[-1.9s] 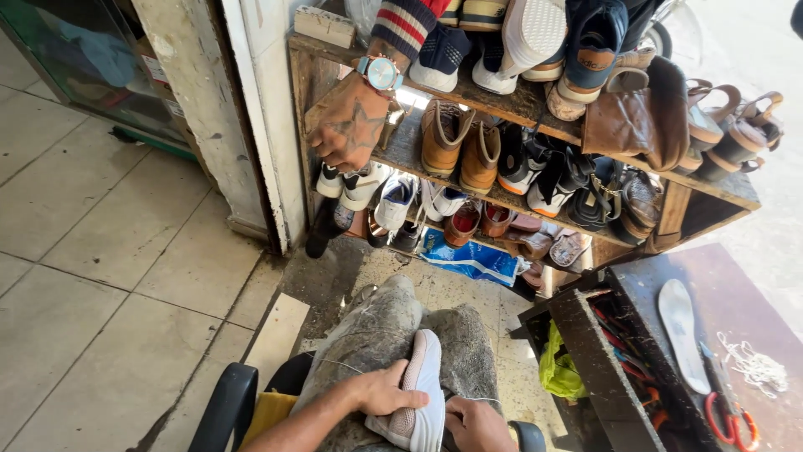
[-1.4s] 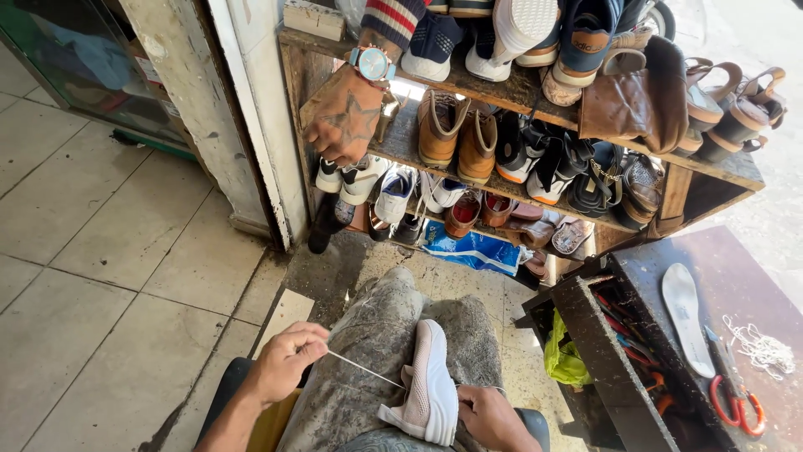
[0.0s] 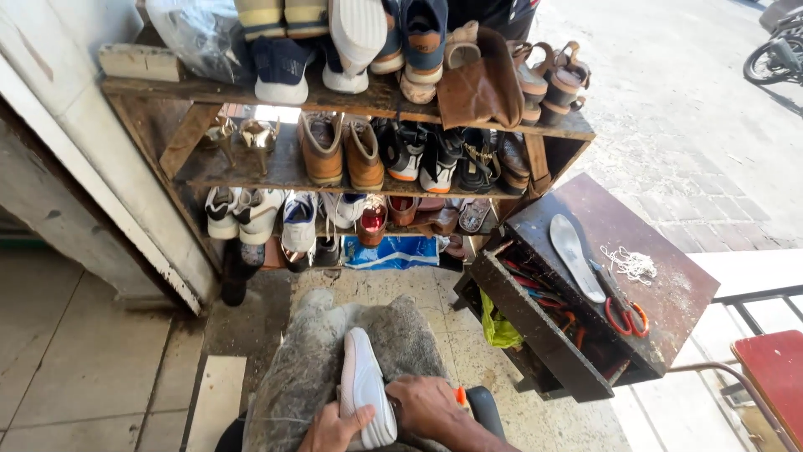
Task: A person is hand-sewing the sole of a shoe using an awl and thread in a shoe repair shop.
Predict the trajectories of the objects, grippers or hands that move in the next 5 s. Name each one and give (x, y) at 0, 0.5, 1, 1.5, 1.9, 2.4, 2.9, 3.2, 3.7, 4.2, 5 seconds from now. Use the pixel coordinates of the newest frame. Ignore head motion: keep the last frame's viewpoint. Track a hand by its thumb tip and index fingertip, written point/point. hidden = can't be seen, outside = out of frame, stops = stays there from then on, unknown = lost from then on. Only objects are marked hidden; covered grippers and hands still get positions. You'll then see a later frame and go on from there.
white and pink sneaker: (364, 387) (369, 396) (380, 390) (363, 372) (357, 365) (356, 360) (363, 362) (369, 345) (371, 368) stops
orange-handled awl: (457, 395) (490, 406) (527, 418) (454, 428) (461, 422) (438, 428) stops
white sewing thread: hidden (429, 386) (423, 390) (407, 384) (409, 384) (413, 376) (392, 388) (393, 374) (380, 375) (378, 375) (395, 384)
left hand: (373, 406)/(355, 410) (376, 420)/(353, 430) (388, 419)/(364, 404) (350, 406)/(323, 377) (348, 399)/(325, 373) (342, 387)/(323, 366) (353, 395)/(333, 367) (386, 388)/(385, 365) (375, 364)/(374, 354) (371, 367)/(371, 354) (304, 438)/(305, 389)
right hand: (404, 398)/(403, 409) (390, 421)/(405, 419) (438, 445)/(462, 426) (422, 447)/(419, 447) (403, 422)/(393, 416) (375, 396)/(379, 388) (402, 401)/(412, 398) (401, 367)/(401, 363) (377, 384)/(388, 361) (373, 382)/(382, 371) (407, 404)/(405, 389)

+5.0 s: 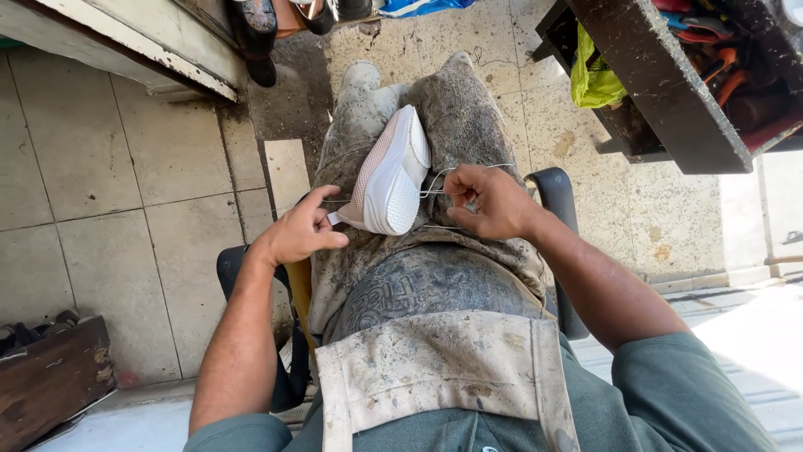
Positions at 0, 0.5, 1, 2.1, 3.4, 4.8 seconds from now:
white and pink sneaker: (391, 172) (391, 172) (391, 172) (398, 167) (378, 160) (378, 160)
white sewing thread: (435, 186) (450, 178) (443, 188) (437, 178) (422, 173) (453, 154)
left hand: (343, 242)/(337, 191) (352, 215)/(348, 211) (343, 205)/(350, 179) (396, 192)/(371, 197) (324, 164)/(314, 187) (254, 197)/(222, 168)
right hand: (450, 207)/(447, 192) (466, 199)/(471, 184) (449, 208)/(453, 192) (451, 208)/(453, 196) (449, 175)/(449, 149) (507, 145)/(512, 100)

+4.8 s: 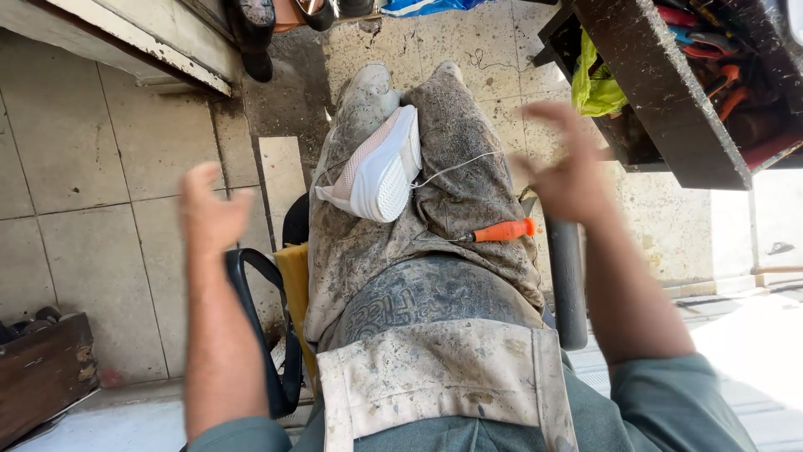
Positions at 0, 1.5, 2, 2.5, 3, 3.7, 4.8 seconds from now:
orange-handled awl: (487, 234) (487, 234) (487, 234) (484, 227) (472, 232) (447, 218) (449, 196)
white sewing thread: (457, 166) (405, 194) (320, 182) (467, 161) stops
left hand: (251, 201)/(219, 171) (190, 165)/(207, 184) (251, 154)/(240, 172) (376, 208)/(357, 159) (366, 209)/(353, 162) (365, 213)/(353, 165) (374, 214)/(359, 165)
right hand: (510, 160)/(518, 115) (414, 182)/(417, 203) (476, 171)/(475, 173) (484, 245)/(484, 227) (474, 251)/(462, 223) (447, 229)/(438, 213) (452, 207)/(439, 205)

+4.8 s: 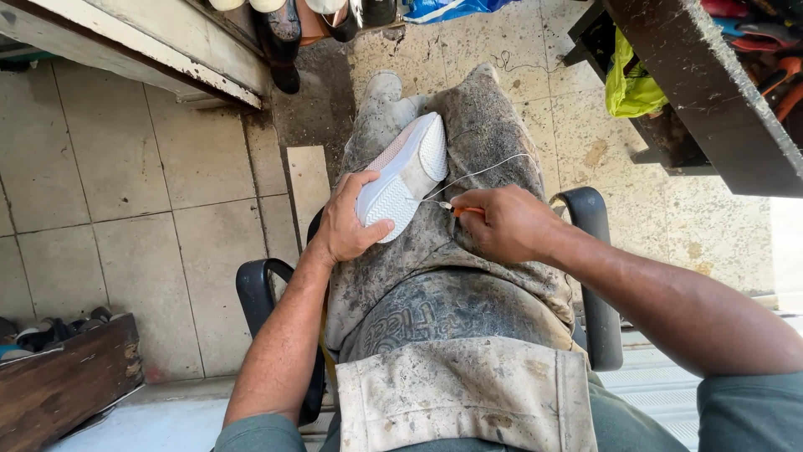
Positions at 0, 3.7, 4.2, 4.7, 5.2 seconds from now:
white and pink sneaker: (403, 176) (442, 204) (419, 179) (421, 200) (393, 193)
orange-handled awl: (462, 210) (563, 222) (538, 184) (564, 203) (492, 255)
white sewing thread: (477, 172) (477, 172) (471, 180) stops
left hand: (390, 226)/(375, 176) (437, 237)/(436, 220) (407, 195)/(390, 204) (406, 228)/(413, 214) (374, 227)/(376, 206)
right hand: (466, 220)/(454, 217) (481, 220)/(480, 224) (463, 181)/(458, 184) (450, 206)/(493, 202) (443, 289)/(444, 251)

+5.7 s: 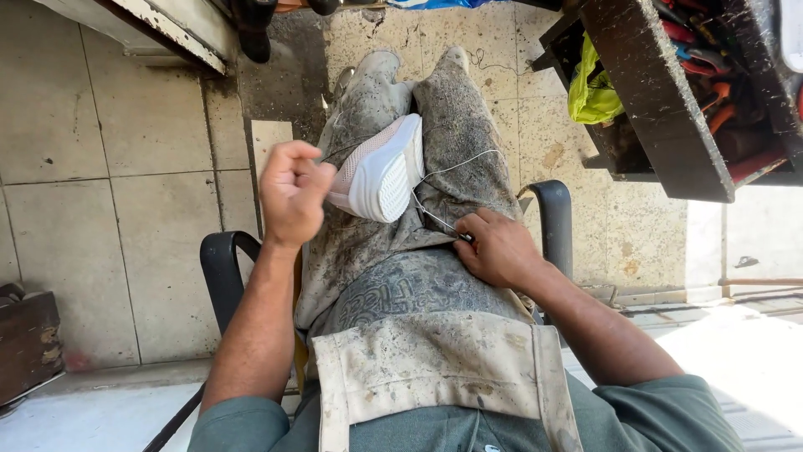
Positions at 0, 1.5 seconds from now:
orange-handled awl: (465, 236) (485, 234)
white sewing thread: (449, 167) (434, 178)
left hand: (329, 165)/(317, 153) (389, 183)/(361, 160)
right hand: (455, 243)/(460, 231) (447, 177)/(451, 177)

